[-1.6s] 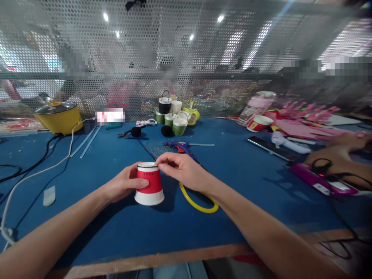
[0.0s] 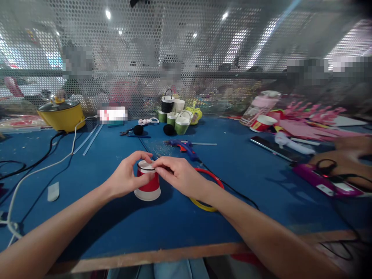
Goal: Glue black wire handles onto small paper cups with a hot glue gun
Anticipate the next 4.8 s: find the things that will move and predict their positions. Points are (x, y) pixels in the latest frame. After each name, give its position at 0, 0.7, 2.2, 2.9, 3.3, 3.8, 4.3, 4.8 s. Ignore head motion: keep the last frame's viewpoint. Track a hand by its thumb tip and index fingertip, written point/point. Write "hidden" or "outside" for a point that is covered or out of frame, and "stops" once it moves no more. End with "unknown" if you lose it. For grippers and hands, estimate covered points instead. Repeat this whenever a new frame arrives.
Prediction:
red and white paper cup: (148, 181) (156, 179) (155, 179) (155, 179) (154, 180) (151, 164) (142, 150) (156, 170)
thin black wire: (152, 170) (159, 166) (158, 166) (158, 166) (155, 168) (159, 158) (151, 157) (161, 161)
left hand: (154, 173)/(152, 164) (162, 175)/(161, 154) (163, 175)/(160, 153) (160, 174)/(160, 152) (155, 168)/(158, 150) (151, 156)/(147, 140) (136, 145)/(130, 132) (151, 168)/(149, 151)
right hand: (158, 168)/(152, 170) (165, 163)/(159, 164) (161, 165)/(158, 167) (160, 165)/(158, 167) (159, 168)/(154, 170) (165, 158)/(166, 161) (163, 166)/(157, 166) (187, 150)/(191, 152)

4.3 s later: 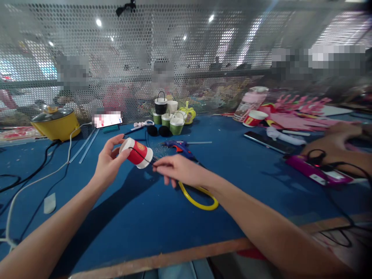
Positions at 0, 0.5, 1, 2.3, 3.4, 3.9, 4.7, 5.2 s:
red and white paper cup: (137, 153) (152, 173) (151, 177) (147, 171) stops
thin black wire: (146, 160) (156, 164) (155, 167) (149, 163) (152, 165) stops
blue hot glue gun: (178, 145) (179, 145) (189, 128) (175, 156) (177, 153) (177, 154) (177, 152) (177, 156)
left hand: (130, 149)/(124, 137) (146, 171)/(143, 154) (146, 173)/(144, 156) (141, 165)/(139, 151) stops
right hand: (158, 168)/(153, 169) (182, 150)/(187, 152) (185, 141)/(186, 141) (172, 165)/(176, 172) (173, 162)/(187, 172) (172, 164)/(186, 173) (172, 161)/(187, 173) (173, 165)/(185, 173)

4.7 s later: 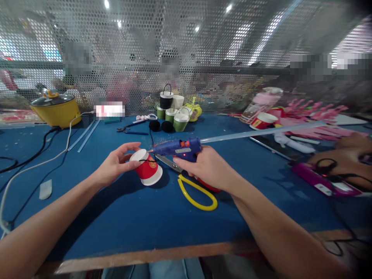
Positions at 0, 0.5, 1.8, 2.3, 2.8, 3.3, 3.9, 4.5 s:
red and white paper cup: (147, 167) (147, 168) (147, 168) (147, 167) (146, 169) (148, 171) (149, 176) (148, 178)
blue hot glue gun: (181, 148) (180, 153) (182, 148) (181, 144) (185, 136) (184, 146) stops
left hand: (141, 162)/(141, 145) (141, 162)/(141, 145) (141, 162)/(141, 145) (141, 162)/(141, 145) (142, 163)/(142, 144) (143, 164)/(144, 146) (143, 169)/(146, 149) (143, 172)/(147, 151)
right hand: (175, 157)/(190, 171) (175, 162)/(188, 171) (174, 160)/(190, 172) (174, 157)/(187, 167) (186, 137)/(191, 148) (162, 157)/(164, 154) (158, 165)/(160, 167) (158, 161)/(158, 165)

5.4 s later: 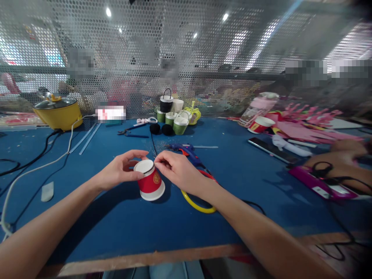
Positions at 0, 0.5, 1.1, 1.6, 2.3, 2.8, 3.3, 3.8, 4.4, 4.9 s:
red and white paper cup: (149, 181) (148, 188) (141, 186) (146, 183) stops
left hand: (144, 176)/(147, 154) (140, 175)/(148, 156) (141, 180)/(149, 157) (144, 181)/(152, 158) (151, 175)/(152, 159) (151, 175)/(152, 158) (150, 176)/(152, 158) (151, 176)/(152, 158) (150, 176)/(152, 157) (149, 172)/(152, 155)
right hand: (157, 163)/(156, 166) (156, 167)/(151, 169) (156, 169)/(153, 170) (158, 169)/(155, 170) (154, 167)/(149, 171) (154, 168)/(149, 168) (155, 170)/(150, 169) (155, 172)/(150, 170) (154, 169)/(150, 170) (153, 171)/(148, 174)

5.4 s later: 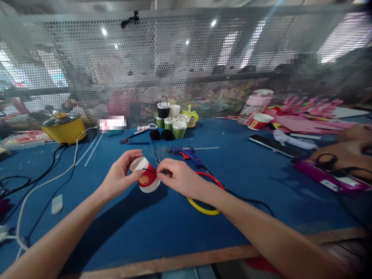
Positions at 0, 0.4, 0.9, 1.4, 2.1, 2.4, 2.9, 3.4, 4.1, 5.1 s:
red and white paper cup: (146, 174) (142, 166) (151, 179) (148, 175) stops
thin black wire: (154, 172) (155, 159) (157, 170) (154, 165) (150, 165) (151, 166) stops
blue hot glue gun: (185, 152) (185, 152) (183, 149) (177, 145) (175, 159) stops
left hand: (144, 170)/(141, 153) (140, 165)/(135, 149) (147, 176)/(147, 159) (143, 170)/(142, 156) stops
right hand: (159, 173)/(158, 176) (169, 162)/(170, 167) (189, 155)/(189, 152) (173, 159)/(170, 160) (170, 169)/(178, 177) (171, 168)/(177, 174) (171, 167)/(178, 174) (171, 168)/(182, 176) stops

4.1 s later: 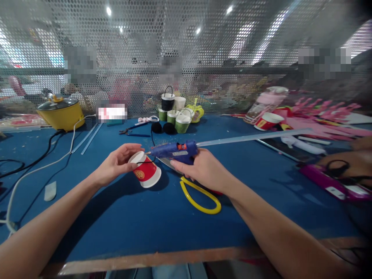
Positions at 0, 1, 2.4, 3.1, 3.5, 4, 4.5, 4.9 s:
red and white paper cup: (145, 169) (146, 169) (146, 171) (148, 181) stops
thin black wire: (153, 161) (153, 161) (153, 161) (151, 168) (152, 170) (153, 167) stops
blue hot glue gun: (177, 150) (178, 153) (183, 146) stops
left hand: (139, 164)/(142, 147) (139, 163)/(141, 147) (140, 165)/(141, 147) (142, 173)/(147, 154) (143, 172)/(147, 154) (144, 174)/(148, 154) stops
right hand: (173, 161)/(184, 171) (173, 163)/(184, 174) (184, 146)/(191, 154) (156, 170)/(160, 173) (158, 173)/(158, 175) (159, 165)/(159, 170) (158, 163)/(156, 167) (156, 164)/(150, 161)

